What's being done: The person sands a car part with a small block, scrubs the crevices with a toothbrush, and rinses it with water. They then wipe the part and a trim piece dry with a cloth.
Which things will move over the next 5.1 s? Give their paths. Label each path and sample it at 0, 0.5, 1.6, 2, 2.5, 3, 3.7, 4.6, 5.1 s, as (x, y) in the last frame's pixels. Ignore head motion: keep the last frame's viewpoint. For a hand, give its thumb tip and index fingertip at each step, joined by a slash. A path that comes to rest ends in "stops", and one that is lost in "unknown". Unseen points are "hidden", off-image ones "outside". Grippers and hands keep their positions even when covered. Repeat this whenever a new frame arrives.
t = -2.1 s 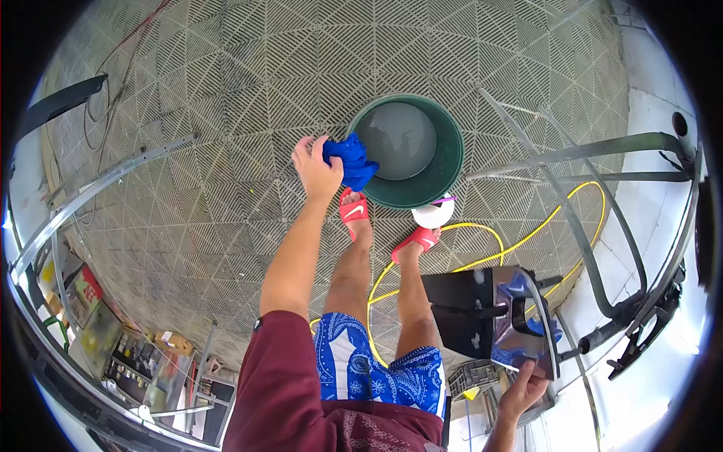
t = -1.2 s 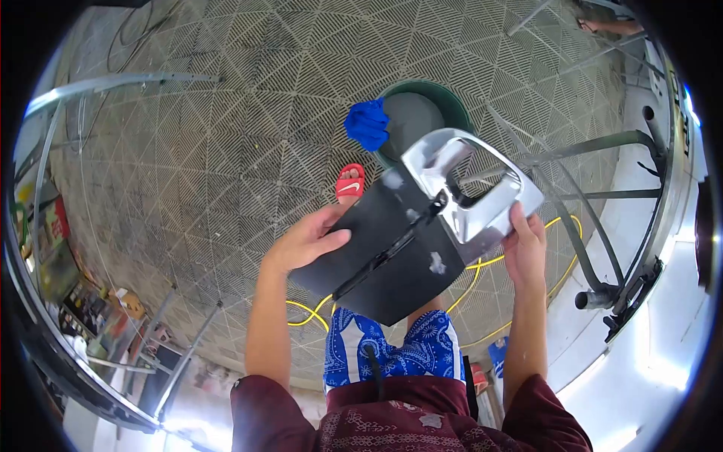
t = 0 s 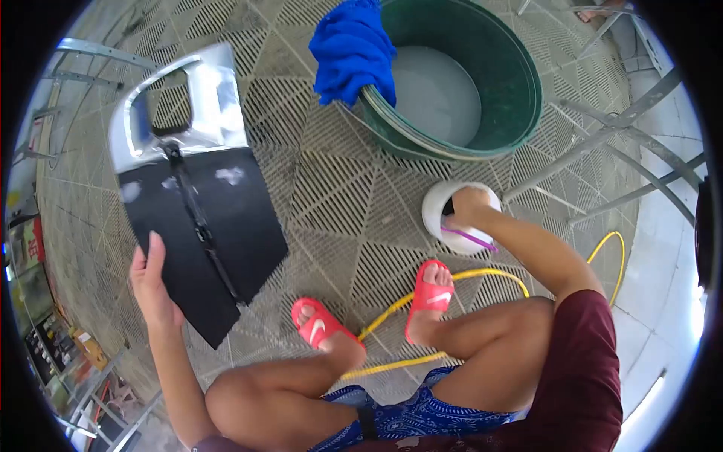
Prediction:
black and chrome car part: (190, 194) (243, 229) (207, 146) (299, 109) (326, 119) stops
black sanding block: (450, 208) (450, 208) (450, 208) (450, 208) (450, 208) (447, 200) (494, 207) (469, 215) (486, 224)
green bucket: (445, 79) (445, 79) (423, 92) (424, 149) stops
left hand: (152, 236)/(161, 226) (220, 264)/(224, 255) (129, 186)/(156, 170) (192, 82)/(233, 83) (273, 103)/(245, 100) (457, 293)/(467, 280) (481, 204)/(471, 195) (457, 193)/(468, 201) (477, 211)/(477, 195)
right hand: (451, 221)/(462, 206) (454, 221)/(459, 188) (500, 112)/(472, 110) (402, 199)/(413, 175) (475, 206)/(477, 204) (456, 220)/(453, 197) (498, 198)/(486, 182) (476, 227)/(474, 180) (480, 225)/(476, 186)

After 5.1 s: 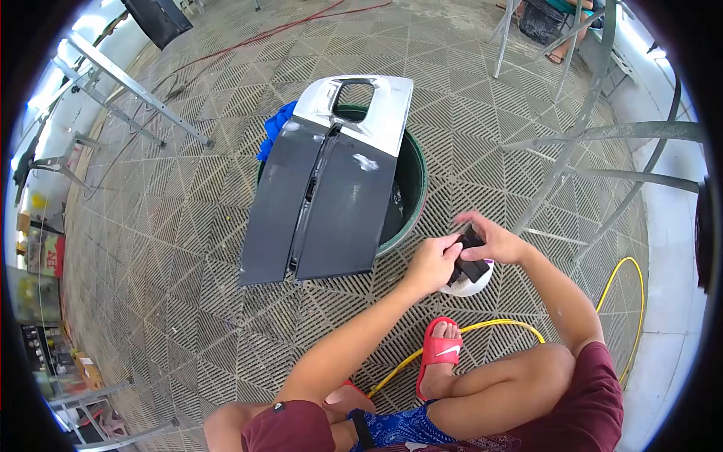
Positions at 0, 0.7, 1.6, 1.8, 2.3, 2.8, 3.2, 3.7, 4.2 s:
black and chrome car part: (327, 173) (327, 173) (327, 173) (334, 171) (341, 166) (343, 168) stops
black sanding block: (470, 254) (445, 246) (465, 238) (397, 188) (329, 172) (306, 178) (301, 170) (302, 160) (299, 163)
left hand: (458, 243)/(459, 232) (437, 232)/(430, 227) (275, 182)/(249, 162) (301, 144)/(268, 126) (309, 139)/(276, 126) stops
right hand: (464, 255)/(458, 225) (449, 272)/(449, 238) (467, 241)/(467, 226) (420, 192)/(415, 162) (372, 183)/(367, 159) (360, 181)/(353, 160) (353, 169)/(345, 150) (352, 157)/(343, 138) (353, 160)/(344, 142)

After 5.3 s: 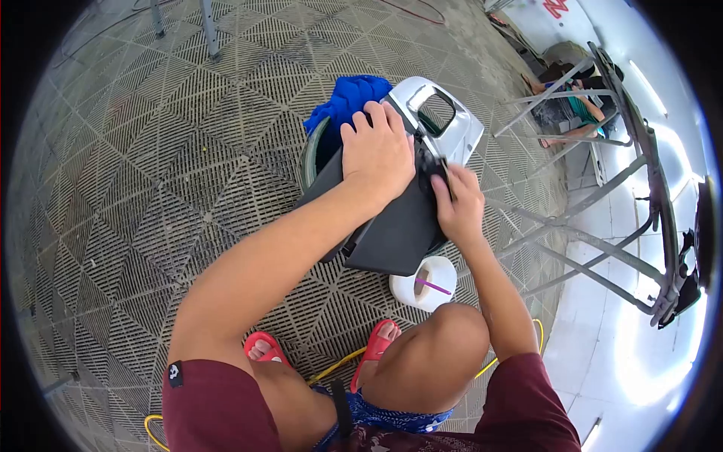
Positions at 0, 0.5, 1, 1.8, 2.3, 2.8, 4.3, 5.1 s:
black sanding block: (441, 176) (440, 170) (444, 174) (440, 173) (441, 171) (446, 195) (439, 176) (443, 188)
right hand: (437, 180)/(441, 162) (432, 174)/(438, 153) (441, 178)/(444, 160) (438, 178)/(442, 160) (444, 183)/(446, 162) (441, 202)/(444, 185) (438, 192)/(444, 170) (441, 205)/(449, 181)

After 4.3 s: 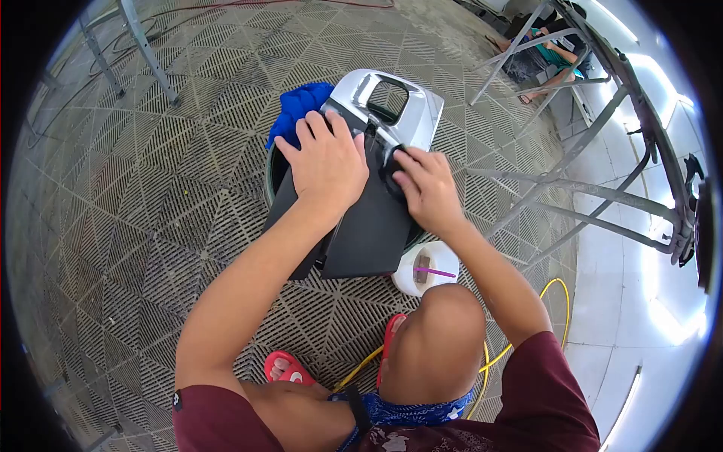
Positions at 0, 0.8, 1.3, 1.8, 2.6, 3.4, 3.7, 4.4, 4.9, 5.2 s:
black and chrome car part: (364, 169) (365, 168) (374, 159) (375, 151) (367, 156) (363, 170) (359, 164) (376, 140) (384, 191) (434, 192)
black sanding block: (398, 165) (405, 176) (461, 206) (429, 185) (423, 179) (428, 183) (480, 155) (545, 190) (492, 175) (466, 183)
left hand: (357, 134)/(327, 110) (359, 135)/(330, 111) (396, 166)/(396, 143) (369, 126)/(370, 108) (367, 136)/(366, 117) (366, 135)/(358, 111) (342, 108)/(317, 103) (345, 152)/(330, 154) (421, 212)/(412, 208) (474, 187)/(458, 169)
right hand: (402, 181)/(401, 157) (408, 194)/(409, 167) (452, 220)/(464, 196) (428, 202)/(433, 175) (415, 185)/(417, 163) (415, 193)/(419, 172) (474, 152)/(475, 143) (546, 189)/(539, 170) (491, 170)/(479, 162) (467, 164)/(449, 165)

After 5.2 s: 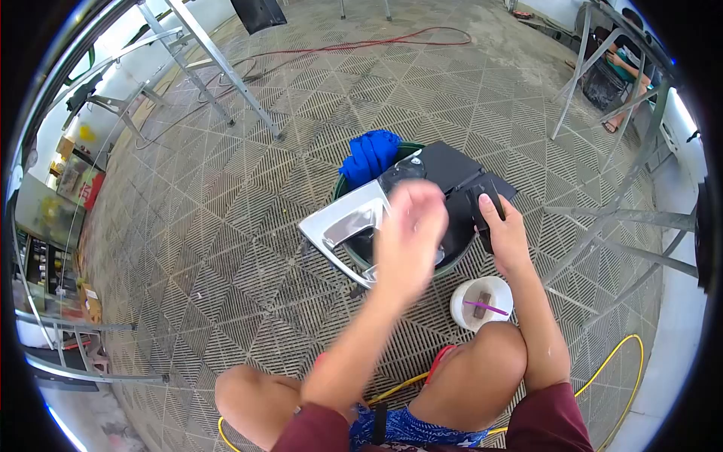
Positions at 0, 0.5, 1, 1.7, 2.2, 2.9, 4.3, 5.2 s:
black and chrome car part: (411, 212) (408, 221) (397, 220) (386, 225) (382, 225) (386, 227) (390, 228) (394, 228)
black sanding block: (486, 211) (454, 225) (422, 231) (417, 233) (421, 227) (425, 236) stops
left hand: (445, 208)/(438, 194) (386, 193)/(361, 192) (380, 196)/(362, 193) (373, 200)/(364, 193) (364, 205)/(369, 190) (371, 199)/(363, 191) stops
right hand: (481, 194)/(473, 196) (444, 224)/(454, 206) (418, 229)/(418, 216) (414, 228)/(414, 212) (415, 224)/(413, 208) (424, 230)/(422, 215) (423, 240)/(414, 227) (428, 244)/(421, 229)

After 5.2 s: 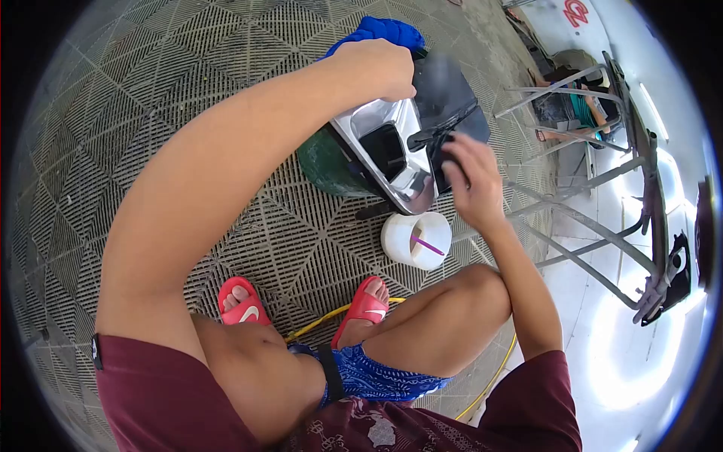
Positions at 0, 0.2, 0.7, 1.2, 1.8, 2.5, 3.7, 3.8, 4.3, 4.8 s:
black sanding block: (451, 157) (456, 156) (450, 165) (461, 157) (455, 142) (470, 132) (466, 140) (453, 152) (465, 138) (463, 136)
left hand: (411, 92)/(386, 80) (412, 91)/(388, 79) (411, 89)/(388, 76) (413, 90)/(386, 79) (392, 86)/(393, 76) (414, 81)/(413, 77) (419, 89)/(395, 78) stops
right hand: (454, 164)/(455, 145) (454, 157)/(457, 138) (448, 168)/(449, 150) (457, 153)/(460, 135) (448, 135)/(455, 120) (461, 133)/(467, 121) (458, 136)/(466, 125) (452, 140)/(460, 127) (455, 141)/(458, 127) (464, 134)/(465, 122)

